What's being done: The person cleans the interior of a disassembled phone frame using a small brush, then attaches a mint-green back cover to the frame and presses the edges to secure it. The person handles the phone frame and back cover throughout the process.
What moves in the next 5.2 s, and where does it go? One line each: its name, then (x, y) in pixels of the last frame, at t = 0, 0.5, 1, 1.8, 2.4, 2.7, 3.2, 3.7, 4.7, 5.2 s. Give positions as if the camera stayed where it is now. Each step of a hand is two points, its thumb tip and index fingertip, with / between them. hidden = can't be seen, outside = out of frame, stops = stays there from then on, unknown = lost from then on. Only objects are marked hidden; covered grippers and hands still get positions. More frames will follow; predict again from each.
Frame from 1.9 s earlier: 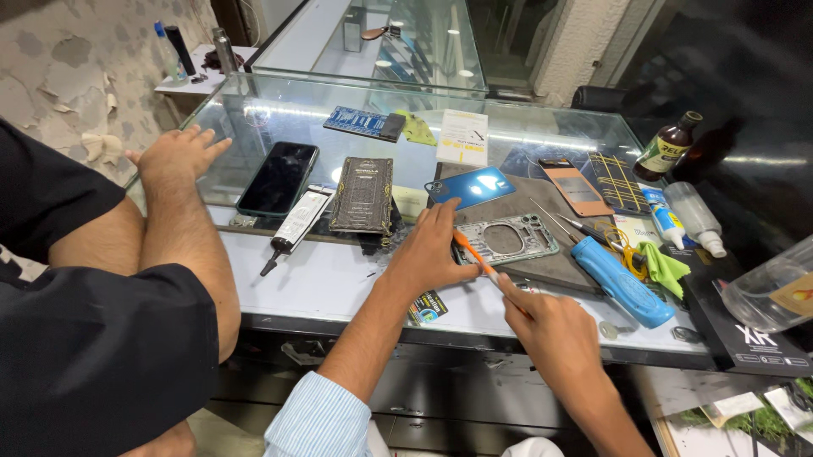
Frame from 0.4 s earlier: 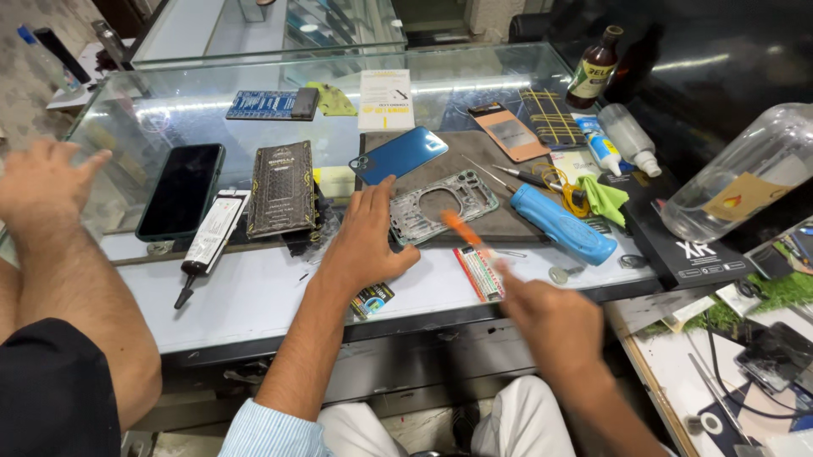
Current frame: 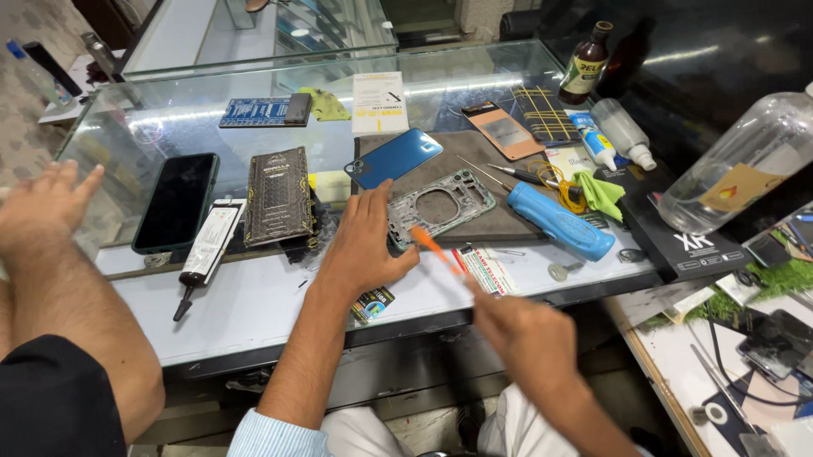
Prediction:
orange toothbrush: (450, 263) (454, 261) (456, 259) (444, 268) (467, 262) (468, 256) (487, 232) (487, 231) (505, 244) (497, 246)
left hand: (415, 251)/(383, 180) (415, 250)/(384, 181) (415, 252)/(389, 181) (416, 254)/(389, 184) (417, 252)/(388, 179) (417, 253)/(387, 180) (420, 255)/(395, 192) stops
right hand: (482, 315)/(474, 286) (486, 311)/(479, 283) (487, 306)/(482, 283) (470, 322)/(465, 292) (499, 307)/(490, 276) (489, 298)/(483, 267) (507, 275)/(499, 246) (511, 278)/(505, 250) (525, 291)/(521, 270) (514, 290)/(509, 265)

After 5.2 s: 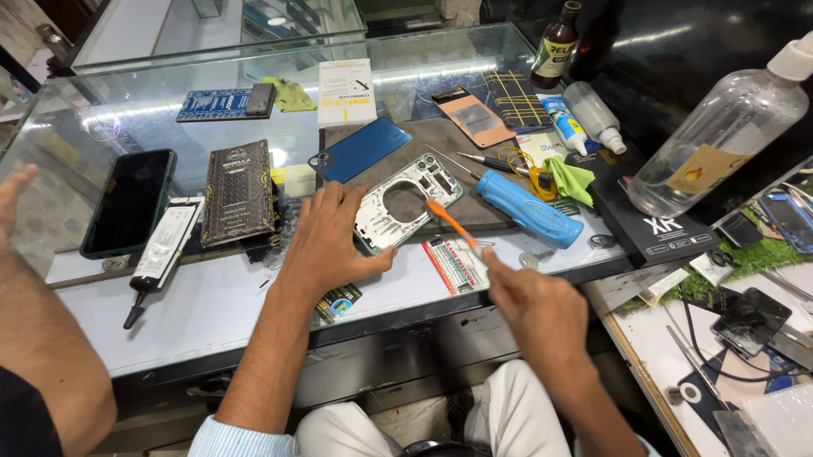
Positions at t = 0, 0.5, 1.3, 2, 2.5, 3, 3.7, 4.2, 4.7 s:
orange toothbrush: (466, 236) (467, 237) (458, 255) (470, 209) (454, 210) (435, 225) (422, 202) (433, 203) (465, 199)
left hand: (389, 258)/(363, 191) (392, 260)/(361, 197) (399, 261)/(361, 200) (400, 254)/(360, 217) (399, 253)/(360, 221) (400, 254)/(359, 222) (403, 253)/(357, 168) (401, 254)/(360, 176) (391, 222)/(361, 183)
right hand: (485, 280)/(480, 255) (485, 288)/(481, 260) (485, 306)/(479, 276) (490, 242)/(484, 218) (471, 242)/(466, 223) (455, 264)/(443, 225) (436, 238)/(430, 213) (440, 239)/(437, 218) (483, 240)/(483, 206)

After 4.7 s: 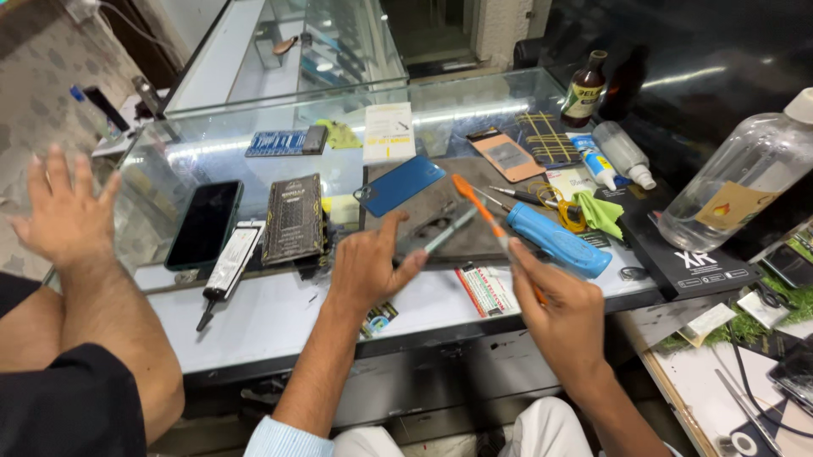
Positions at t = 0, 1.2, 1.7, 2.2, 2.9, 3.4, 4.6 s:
orange toothbrush: (498, 231) (477, 251) (511, 266) (482, 257) (472, 255) (544, 289) (432, 252)
disassembled mint-green phone frame: (438, 234) (424, 213) (425, 215) (421, 212) (425, 213) (446, 231) (450, 229)
left hand: (429, 250)/(403, 214) (400, 225)/(393, 220) (407, 231)/(396, 218) (391, 221)/(382, 223) (395, 224)/(385, 226) (427, 259)/(410, 219) (433, 270)/(395, 208)
right hand: (515, 269)/(515, 237) (491, 279)/(485, 256) (533, 298)/(532, 271) (501, 282)/(497, 256) (495, 296)/(489, 267) (563, 327)/(569, 297) (465, 287)/(452, 261)

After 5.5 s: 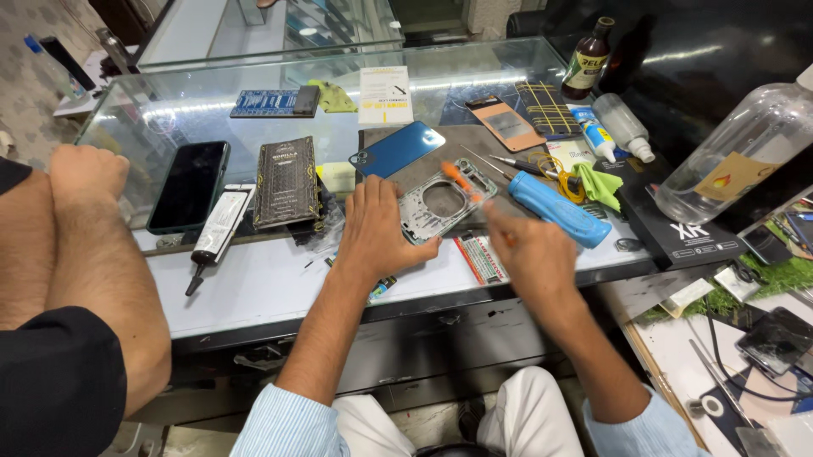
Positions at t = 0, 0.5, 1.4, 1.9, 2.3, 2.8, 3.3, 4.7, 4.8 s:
orange toothbrush: (475, 197) (465, 202) (514, 251) (486, 239) (482, 245) (502, 203) (504, 201) (493, 211) (486, 198)
left hand: (434, 244)/(397, 194) (434, 242)/(397, 196) (449, 256)/(397, 176) (445, 252)/(398, 185) (444, 255)/(399, 194) (438, 239)/(397, 186) (432, 241)/(405, 188) (431, 242)/(401, 193) (431, 241)/(400, 193)
right hand: (491, 233)/(484, 212) (486, 223)/(479, 205) (533, 275)/(528, 239) (514, 279)/(504, 252) (508, 285)/(498, 256) (519, 233)/(515, 212) (517, 232)/(512, 212) (511, 245)/(500, 215) (507, 238)/(498, 211)

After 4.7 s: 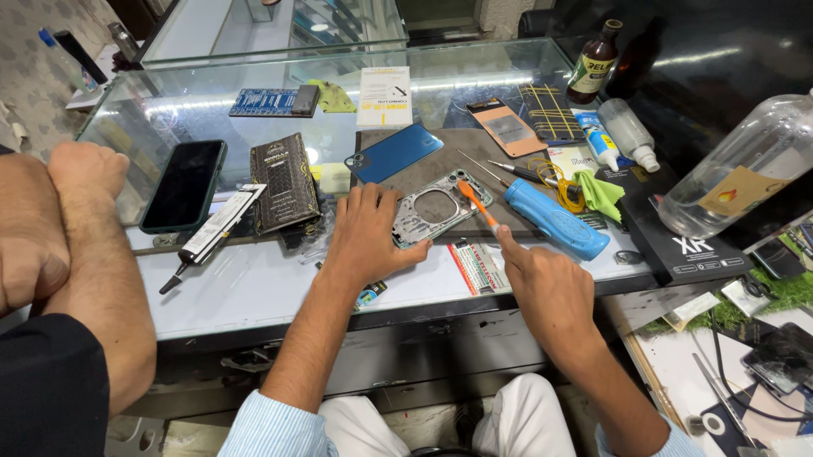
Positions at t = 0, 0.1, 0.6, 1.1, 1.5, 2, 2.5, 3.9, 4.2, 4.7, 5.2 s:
orange toothbrush: (489, 218) (483, 205) (486, 223) (474, 229) (474, 210) (429, 227) (469, 204) (417, 230) (434, 247) (458, 260) (469, 252)
left hand: (425, 249)/(396, 197) (425, 247)/(395, 198) (426, 247)/(396, 196) (425, 246)/(394, 196) (426, 247)/(394, 199) (425, 244)/(388, 182) (429, 240)/(386, 182) (432, 258)/(378, 169) (432, 249)/(387, 179) (415, 249)/(395, 195) (392, 220)/(395, 198)
right hand: (507, 254)/(497, 222) (504, 246)/(495, 218) (504, 265)/(495, 230) (492, 254)/(482, 226) (492, 242)/(485, 219) (457, 262)/(445, 239) (483, 237)/(478, 213) (449, 271)/(437, 247) (461, 284)/(448, 256) (494, 299)/(485, 272) (501, 294)/(490, 265)

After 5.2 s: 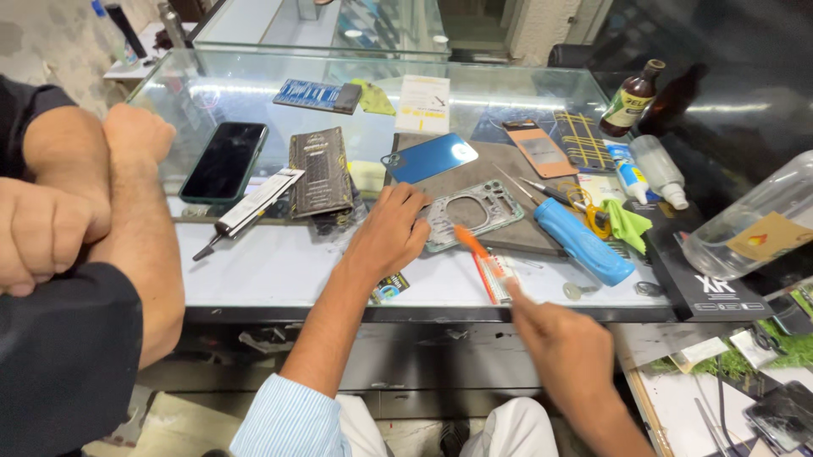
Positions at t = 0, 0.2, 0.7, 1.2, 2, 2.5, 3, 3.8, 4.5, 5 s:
orange toothbrush: (492, 264) (519, 256) (507, 264) (504, 219) (509, 223) (516, 254) (529, 225) (526, 239) (466, 223) (456, 227)
left hand: (421, 222)/(426, 202) (433, 234)/(425, 202) (442, 248)/(422, 201) (447, 250)/(427, 198) (445, 251)/(425, 202) (443, 251)/(425, 197) (443, 253)/(425, 198) (443, 255)/(426, 199) (444, 255)/(422, 193) (446, 254)/(415, 176)
right hand: (518, 309)/(511, 280) (531, 303)/(529, 276) (533, 302)/(527, 271) (518, 260)/(513, 235) (525, 259)/(522, 232) (535, 301)/(529, 271) (538, 256)/(536, 238) (539, 275)/(533, 245) (486, 257)/(479, 237) (479, 266)/(468, 242)

